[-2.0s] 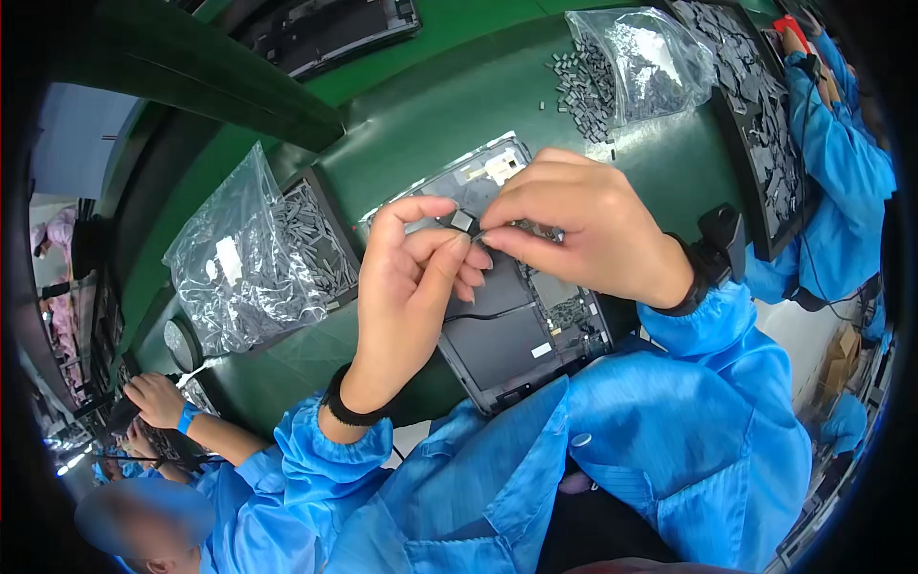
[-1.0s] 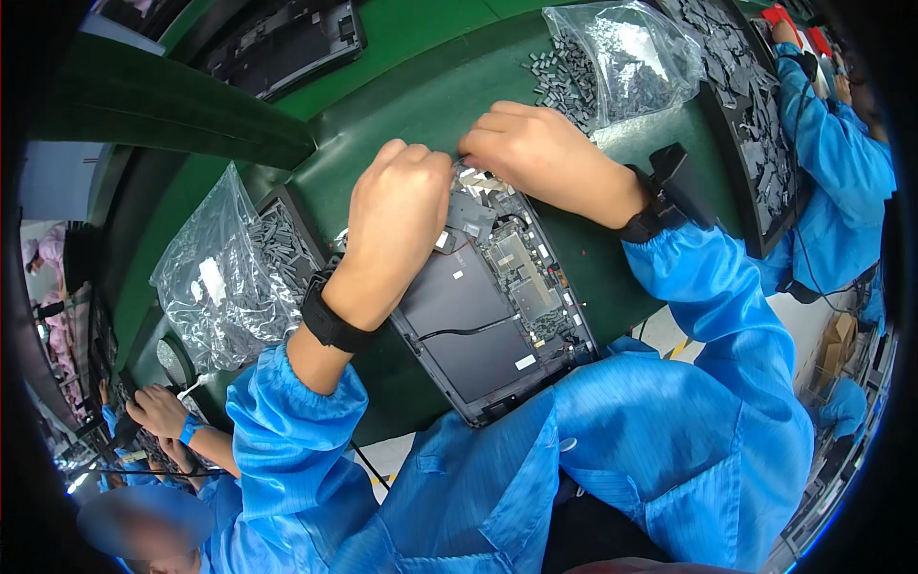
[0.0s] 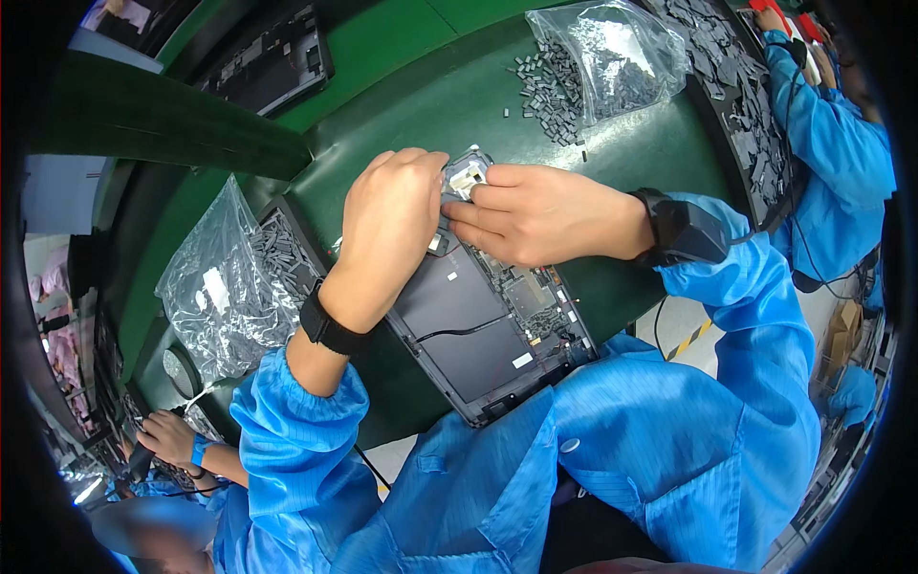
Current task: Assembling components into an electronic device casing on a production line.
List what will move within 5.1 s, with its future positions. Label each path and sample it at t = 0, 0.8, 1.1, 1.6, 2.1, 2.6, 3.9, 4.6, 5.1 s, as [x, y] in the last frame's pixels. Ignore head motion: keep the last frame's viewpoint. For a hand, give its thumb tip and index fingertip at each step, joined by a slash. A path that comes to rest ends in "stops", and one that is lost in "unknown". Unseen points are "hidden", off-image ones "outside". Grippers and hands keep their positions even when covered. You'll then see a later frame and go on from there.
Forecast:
open gray tablet casing: [470, 294] [470, 294] [470, 294] [470, 294] [470, 294] [466, 286] [291, 30] stops
open gray tablet casing: hidden hidden hidden hidden hidden hidden outside outside [485, 123]
left hand: [433, 177]/[439, 158] [434, 178]/[440, 165] [437, 178]/[440, 165] [435, 178]/[442, 163] [429, 181]/[447, 161] [402, 361]/[375, 323] [338, 300]/[345, 276] [463, 178]/[480, 162] [330, 138]/[386, 103]
right hand: [489, 231]/[465, 217] [506, 209]/[478, 195] [507, 209]/[486, 193] [509, 214]/[488, 194] [496, 222]/[482, 202] [551, 303]/[542, 233] outside outside [615, 206]/[629, 148]

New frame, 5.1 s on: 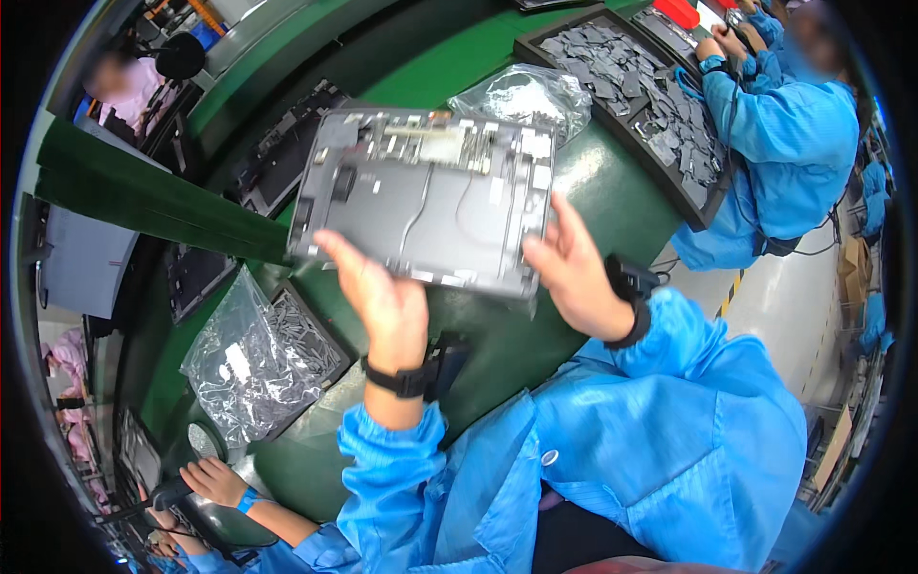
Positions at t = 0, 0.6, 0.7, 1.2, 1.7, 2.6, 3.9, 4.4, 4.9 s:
open gray tablet casing: [423, 201] [443, 333] stops
left hand: [314, 232]/[352, 201] [376, 334]/[384, 320] [381, 339]/[385, 329] [410, 264]/[400, 245] [422, 252]/[404, 243] [310, 380]/[303, 372] [317, 344]/[310, 331] [394, 285]/[372, 261] [386, 251]/[382, 245]
right hand: [531, 235]/[545, 187] [449, 187]/[450, 179] [451, 188]/[456, 181] [431, 197]/[426, 193] [430, 218]/[427, 212] [434, 222]/[428, 209] [438, 213]/[424, 205] [397, 274]/[389, 267] [413, 227]/[414, 221]

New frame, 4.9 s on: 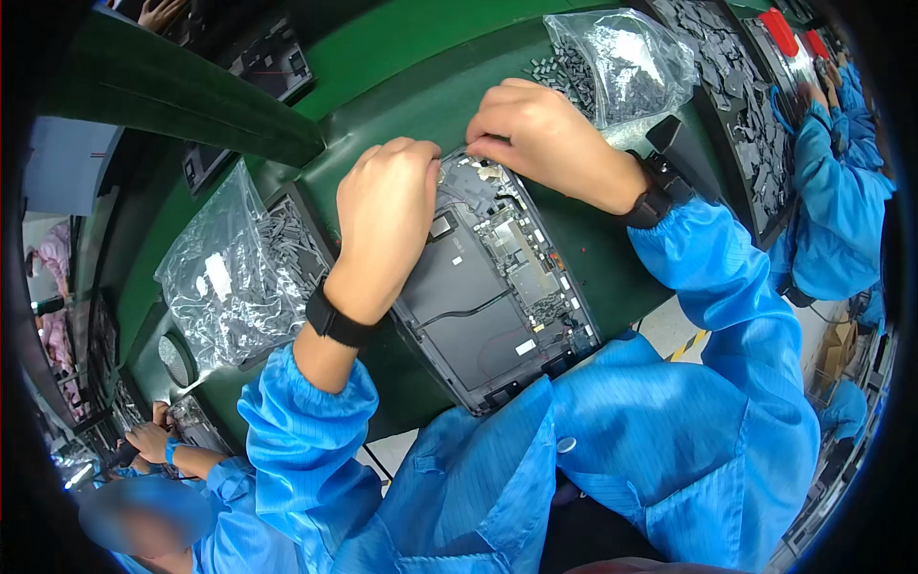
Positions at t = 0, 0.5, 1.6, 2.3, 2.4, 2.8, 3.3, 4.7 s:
right hand: [478, 146]/[480, 139] [477, 139]/[477, 130] [482, 156]/[489, 147] [481, 155]/[488, 148] [481, 156]/[483, 147] [505, 205]/[474, 181] [509, 209]/[486, 193] [516, 202]/[505, 185]

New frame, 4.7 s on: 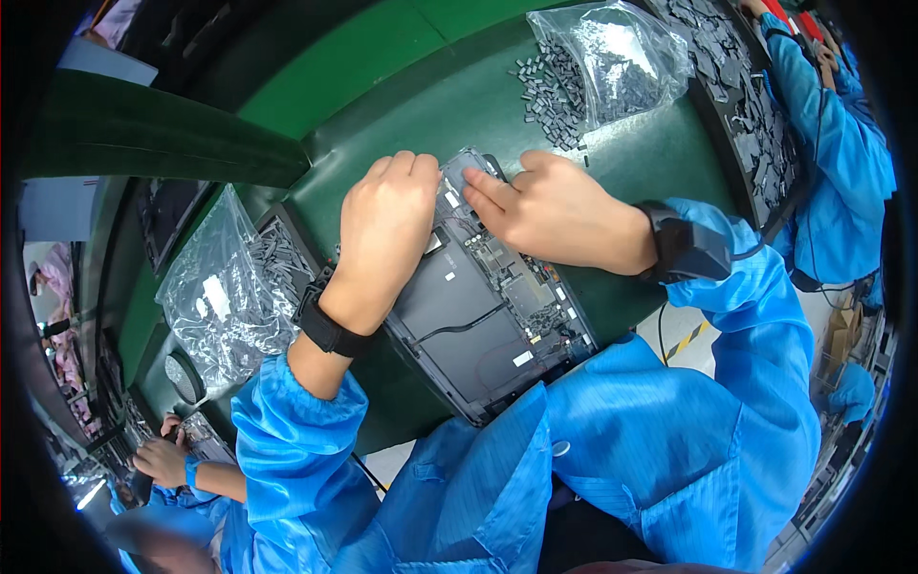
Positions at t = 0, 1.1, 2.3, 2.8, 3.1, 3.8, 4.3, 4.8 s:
open gray tablet casing: [469, 293] [489, 176] [233, 72] stops
open gray tablet casing: hidden outside outside outside [558, 64] [488, 273] stops
small black and silver wired module: hidden hidden hidden hidden hidden [440, 190] [440, 190] [467, 182]
left hand: [433, 181]/[423, 181] [420, 195]/[427, 168] [277, 256]/[273, 255] [254, 255]/[251, 251] [230, 275]/[232, 269] [385, 199]/[376, 198] [434, 204]/[424, 178] [477, 200]/[461, 185]
right hand: [509, 210]/[496, 193] [677, 199]/[636, 145] outside outside [662, 124]/[636, 94] [591, 388]/[571, 388] [523, 64]/[525, 56] [509, 187]/[476, 147]

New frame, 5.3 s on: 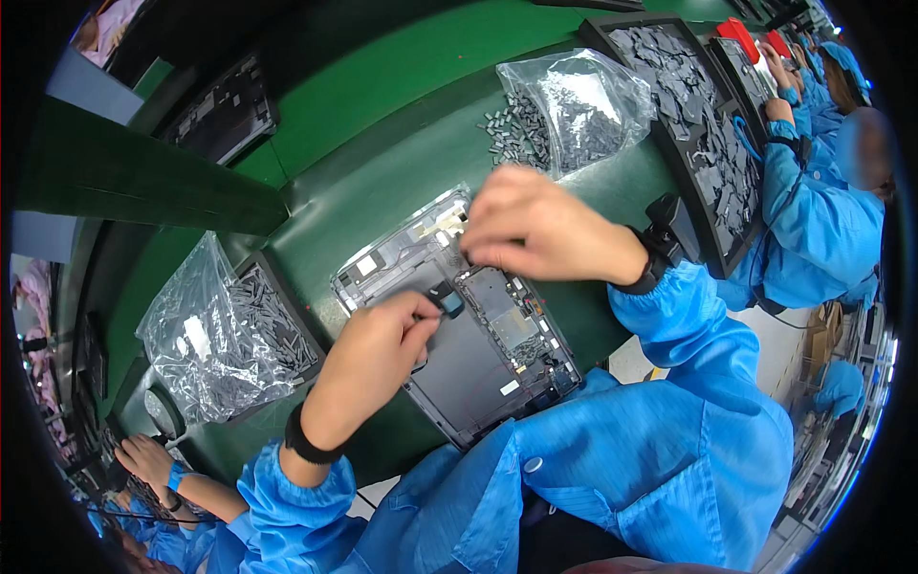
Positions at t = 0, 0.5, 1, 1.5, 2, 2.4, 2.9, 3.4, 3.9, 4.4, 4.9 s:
left hand: [432, 321]/[431, 315] [359, 307]/[380, 298] [381, 305]/[390, 276] [380, 298]/[382, 269] [386, 299]/[389, 281] [393, 291]/[403, 283] [405, 280]/[435, 275] [402, 228]/[399, 212] [428, 211]/[423, 204] [428, 215]/[422, 210] [427, 219]/[422, 213]
right hand: [487, 234]/[482, 228] [488, 121]/[493, 119] [476, 201]/[476, 193] [476, 202]/[468, 186] [480, 198]/[469, 181] [468, 225]/[456, 207] [433, 273]/[415, 258] [468, 188]/[462, 178] [458, 199]/[460, 195] [465, 200]/[472, 192] [463, 203]/[473, 194]

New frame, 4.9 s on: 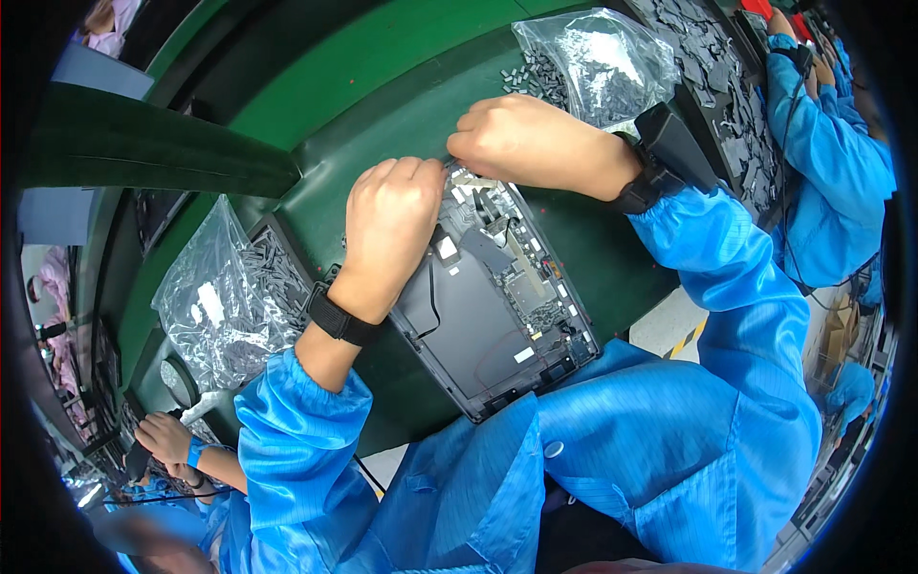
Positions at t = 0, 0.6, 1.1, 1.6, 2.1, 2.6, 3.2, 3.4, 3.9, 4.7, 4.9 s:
open gray tablet casing: [472, 290] [472, 290] [472, 290] [472, 290] [472, 290] [472, 290] [472, 290] [472, 290] [472, 290] [480, 254] [469, 136]
small black and silver wired module: [445, 247] [445, 247] [445, 247] [445, 247] [445, 247] [445, 247] [445, 247] [445, 247] [445, 247] [447, 196] [397, 88]
left hand: [438, 178]/[433, 173] [439, 176]/[432, 176] [432, 182]/[430, 171] [433, 181]/[431, 170] [440, 176]/[430, 174] [443, 202]/[445, 176] [445, 215]/[439, 205] [443, 212]/[438, 204] [435, 233]/[431, 226] [438, 285]/[439, 260] [436, 189]/[430, 161]
right hand: [476, 162]/[485, 152] [473, 163]/[480, 151] [501, 206]/[487, 187] [527, 239]/[502, 219] [517, 206]/[488, 183] [511, 209]/[483, 177] [510, 189]/[488, 166] [508, 187]/[487, 167] [518, 208]/[494, 176] [611, 243]/[605, 180] [643, 185]/[637, 136]

